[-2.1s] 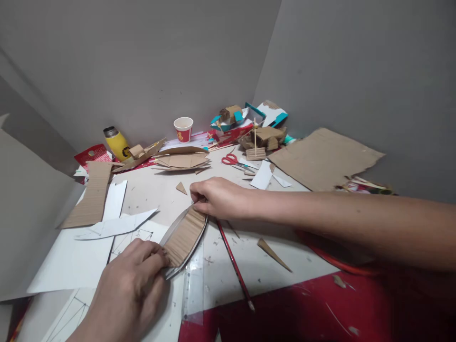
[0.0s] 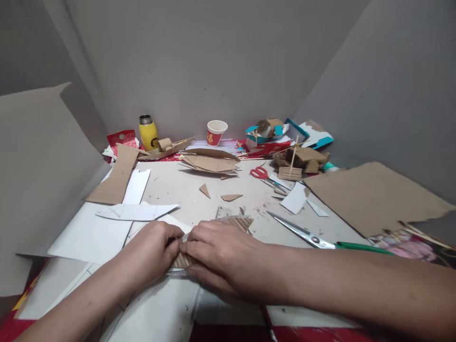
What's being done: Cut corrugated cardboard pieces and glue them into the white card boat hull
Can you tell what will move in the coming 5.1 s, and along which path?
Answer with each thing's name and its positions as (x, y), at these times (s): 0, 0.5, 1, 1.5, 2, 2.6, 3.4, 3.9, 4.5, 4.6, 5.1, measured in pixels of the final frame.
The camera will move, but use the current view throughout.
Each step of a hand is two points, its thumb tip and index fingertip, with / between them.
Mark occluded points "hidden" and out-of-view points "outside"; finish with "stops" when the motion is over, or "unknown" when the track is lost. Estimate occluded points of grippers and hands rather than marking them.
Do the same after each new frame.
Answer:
leaf-shaped corrugated cardboard piece: (187, 255) (185, 248) (224, 253) (233, 262) (237, 272) (232, 275) (231, 280) (230, 273) (222, 266) stops
white card boat hull: (182, 264) (178, 260) (217, 261) (221, 265) (223, 275) (216, 277) (214, 281) (213, 275) (208, 271) (208, 270) (205, 265)
left hand: (179, 244)/(176, 260) (182, 228)/(186, 222) (183, 227)/(175, 207) (200, 211)/(195, 205) (204, 214)/(198, 206) (208, 217)/(199, 207) (209, 216)/(198, 206) (213, 226)/(212, 214) (200, 222)/(202, 211) (199, 220)/(202, 212) (197, 213)/(198, 210)
right hand: (190, 274)/(187, 261) (188, 261)/(188, 250) (200, 220)/(194, 213) (208, 214)/(201, 214) (202, 224)/(207, 212) (205, 228)/(203, 214) (205, 229)/(199, 213) (213, 217)/(207, 211) (208, 227)/(206, 224) (206, 230)/(204, 227) (213, 224)/(205, 219)

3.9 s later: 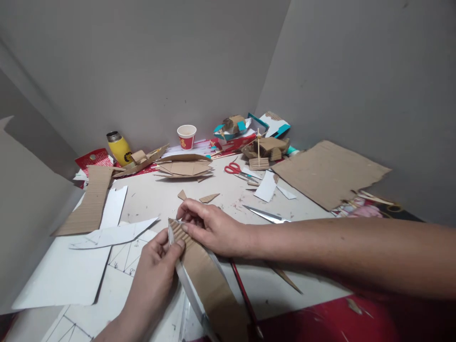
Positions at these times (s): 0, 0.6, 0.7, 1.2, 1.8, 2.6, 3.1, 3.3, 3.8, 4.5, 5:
leaf-shaped corrugated cardboard piece: (208, 282) (202, 276) (204, 275) (200, 274) (178, 248) (177, 247) (186, 258) (173, 237) (192, 272) (221, 283) (210, 303)
white card boat hull: (192, 289) (192, 284) (192, 283) (183, 279) (163, 261) (166, 268) (175, 269) (169, 253) (174, 271) (169, 272) (169, 272)
large scissors with orange and green handles: (284, 220) (284, 220) (284, 220) (284, 220) (284, 220) (284, 220) (284, 220) (284, 220) (284, 220) (284, 220) (336, 239)
curved white card strip: (114, 235) (114, 235) (114, 235) (114, 235) (114, 235) (114, 235) (114, 235) (114, 235) (114, 235) (94, 250) (96, 256)
left hand: (187, 237)/(188, 224) (176, 235)/(178, 223) (175, 233)/(179, 224) (172, 227)/(174, 222) unknown
right hand: (187, 228)/(179, 224) (184, 238)/(184, 235) (185, 241)/(183, 238) (186, 236)/(179, 232) (200, 245)/(205, 253) (203, 261)/(195, 257) (191, 248)/(184, 232) (176, 254)/(178, 231) (173, 239)/(174, 231) (198, 221)/(202, 217) (343, 245)/(338, 238)

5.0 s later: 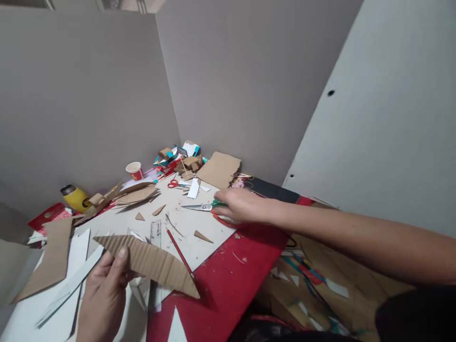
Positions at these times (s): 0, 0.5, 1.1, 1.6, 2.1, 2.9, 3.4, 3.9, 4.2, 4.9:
leaf-shaped corrugated cardboard piece: (148, 261) (184, 335) (136, 338) (137, 328) (135, 326) (134, 331) (136, 333) (132, 341) outside (138, 305)
large scissors with orange and green handles: (210, 207) (211, 204) (170, 259) (171, 261) (171, 264) (177, 267) (177, 273) (179, 273) (176, 272) (173, 259)
left hand: (131, 250)/(132, 249) (147, 283)/(151, 276) (109, 284)/(121, 269) (118, 284)/(130, 262) (114, 287)/(125, 267) (119, 290)/(128, 267) (115, 287)/(129, 295) (116, 286)/(130, 297) (117, 285)/(129, 293) (82, 288)/(92, 287)
right hand: (215, 209)/(217, 207) (221, 214)/(224, 209) (166, 291)/(174, 280) unknown

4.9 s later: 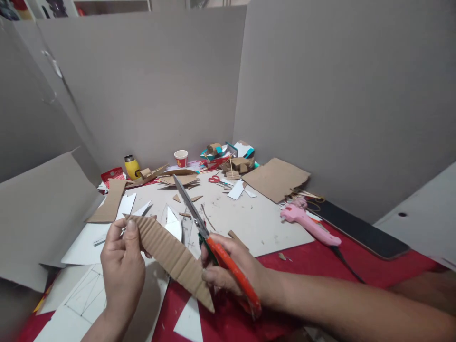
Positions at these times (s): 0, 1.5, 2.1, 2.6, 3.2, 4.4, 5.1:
leaf-shaped corrugated cardboard piece: (172, 256) (162, 235) (103, 231) (103, 232) (106, 227) (105, 227) (130, 234)
large scissors with orange and green handles: (207, 237) (213, 229) (208, 236) (198, 247) (197, 249) (199, 254) (202, 248)
left hand: (136, 221)/(139, 226) (163, 228)/(162, 230) (143, 224)/(138, 225) (143, 225)/(138, 228) (144, 224)/(138, 226) (144, 225)/(138, 227) (163, 237)/(160, 251)
right hand: (199, 282)/(206, 264) (199, 258)/(210, 244) (204, 264)/(206, 253) (200, 275)/(210, 272) (202, 273)/(213, 276) (200, 280)/(218, 280) (205, 273)/(217, 270)

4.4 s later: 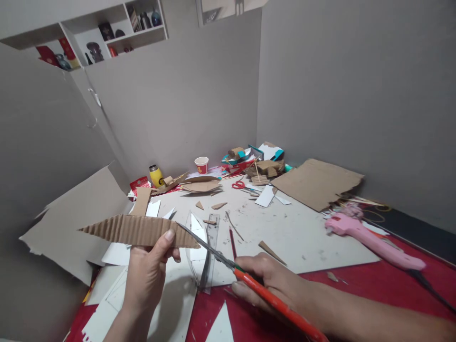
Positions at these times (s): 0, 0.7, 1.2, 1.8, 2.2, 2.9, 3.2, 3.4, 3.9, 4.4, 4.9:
leaf-shaped corrugated cardboard piece: (140, 231) (161, 238) (158, 236) (154, 240) (153, 238) (156, 233) (166, 237) (167, 237) (179, 244) (182, 249) (192, 254)
left hand: (172, 231)/(167, 232) (191, 243)/(188, 257) (192, 243)/(190, 252) (195, 247)/(188, 257) (195, 246)/(189, 259) (162, 228)/(157, 218) (173, 234)/(174, 229) (171, 232)/(168, 224) (179, 237)/(181, 235) (175, 230)/(173, 217) (184, 234)/(177, 222)
right hand: (231, 291)/(251, 294) (236, 285)/(249, 283) (237, 287)/(251, 281) (236, 287)/(250, 272) (236, 289)/(251, 274) (235, 293)/(253, 285) (233, 288)/(248, 277) (232, 288)/(249, 280) (230, 287)/(244, 270) (229, 288)/(244, 277) (227, 285)/(240, 273)

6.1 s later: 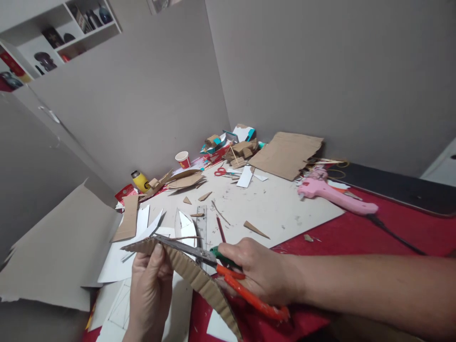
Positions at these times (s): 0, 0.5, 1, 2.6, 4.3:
leaf-shaped corrugated cardboard piece: (187, 268) (188, 274) (186, 231) (168, 259) (180, 273)
large scissors with orange and green handles: (212, 258) (212, 253) (223, 204) (208, 247) hidden
left hand: (162, 244)/(160, 248) (162, 246)/(161, 243) (166, 237)/(162, 238) (147, 239)/(145, 238) (159, 245)/(169, 234)
right hand: (216, 284)/(234, 277) (215, 281)/(235, 274) (216, 234)/(219, 229) (209, 271)/(215, 269) unknown

